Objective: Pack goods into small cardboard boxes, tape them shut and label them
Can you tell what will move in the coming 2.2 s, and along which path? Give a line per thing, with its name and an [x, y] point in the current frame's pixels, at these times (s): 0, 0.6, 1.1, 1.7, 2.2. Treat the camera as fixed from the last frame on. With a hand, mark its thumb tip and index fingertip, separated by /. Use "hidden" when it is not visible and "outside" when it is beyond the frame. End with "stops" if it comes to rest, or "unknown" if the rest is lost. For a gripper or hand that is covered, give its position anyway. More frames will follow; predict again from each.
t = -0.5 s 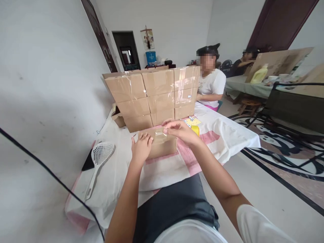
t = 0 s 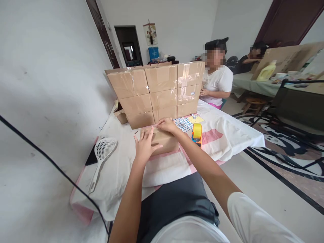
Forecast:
left hand: [160, 144]/[153, 128] [162, 148]/[157, 135] [158, 145]/[159, 136] [158, 143]/[161, 134] [158, 141]/[161, 133]
right hand: [156, 127]/[157, 128] [155, 131]/[159, 128] [186, 113]/[188, 111] [196, 121]/[194, 121] [187, 123]/[186, 123]

